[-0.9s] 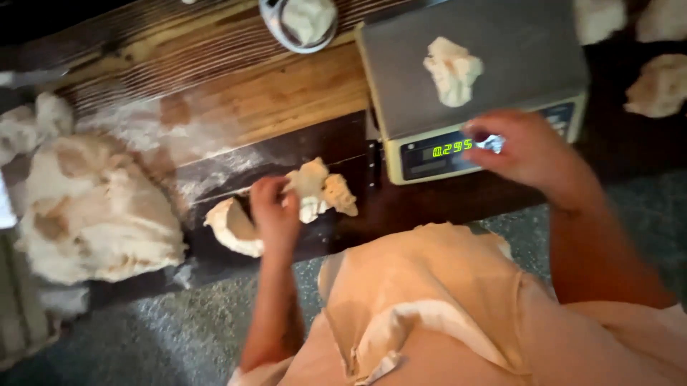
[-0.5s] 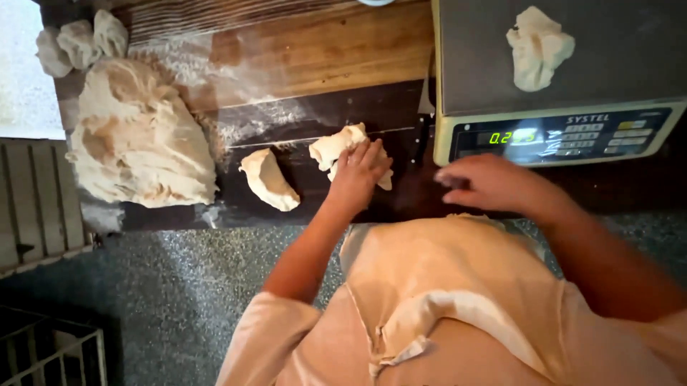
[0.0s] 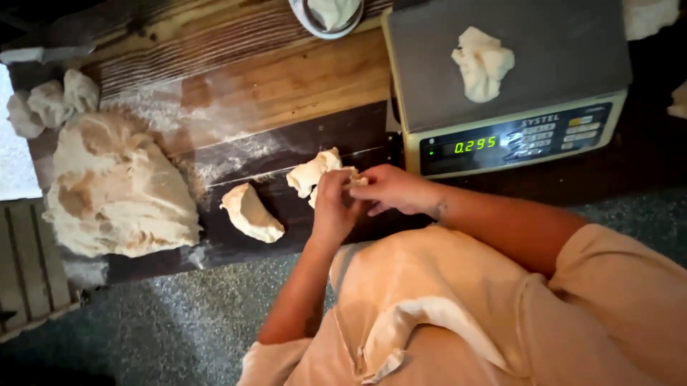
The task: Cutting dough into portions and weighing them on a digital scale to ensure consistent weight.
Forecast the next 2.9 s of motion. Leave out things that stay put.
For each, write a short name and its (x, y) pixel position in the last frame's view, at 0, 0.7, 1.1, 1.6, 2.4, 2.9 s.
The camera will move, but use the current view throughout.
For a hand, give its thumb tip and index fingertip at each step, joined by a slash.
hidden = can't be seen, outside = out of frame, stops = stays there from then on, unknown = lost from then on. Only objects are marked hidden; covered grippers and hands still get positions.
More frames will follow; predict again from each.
lumpy dough portion: (482, 64) (482, 64) (482, 64) (482, 64) (482, 64) (420, 169)
tiny pinch of dough: (362, 181) (508, 59) (566, 38) outside hidden hidden
left hand: (363, 192)/(349, 172) (364, 202)/(352, 161) (331, 192)/(320, 167) (328, 201)/(322, 187) (325, 199)/(318, 184) (422, 164)/(423, 140)
right hand: (350, 189)/(354, 177) (510, 79)/(504, 57) (567, 39)/outside (628, 0)/outside (522, 38)/(527, 48) (421, 183)/(426, 149)

